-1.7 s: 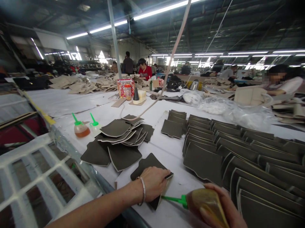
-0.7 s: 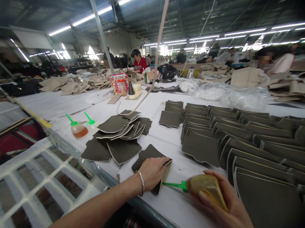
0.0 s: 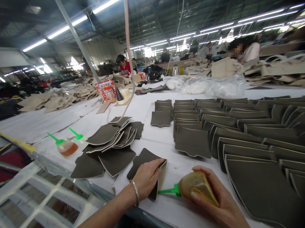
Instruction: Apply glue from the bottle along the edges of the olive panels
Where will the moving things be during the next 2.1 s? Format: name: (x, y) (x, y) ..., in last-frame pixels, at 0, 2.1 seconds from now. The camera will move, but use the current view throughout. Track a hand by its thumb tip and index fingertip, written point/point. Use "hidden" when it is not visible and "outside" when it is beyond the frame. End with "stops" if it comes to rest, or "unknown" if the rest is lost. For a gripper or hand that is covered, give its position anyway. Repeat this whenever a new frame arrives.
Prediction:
amber glue bottle with green nozzle: (194, 187) (200, 180)
right hand: (194, 186)/(196, 170) (198, 177)/(200, 166)

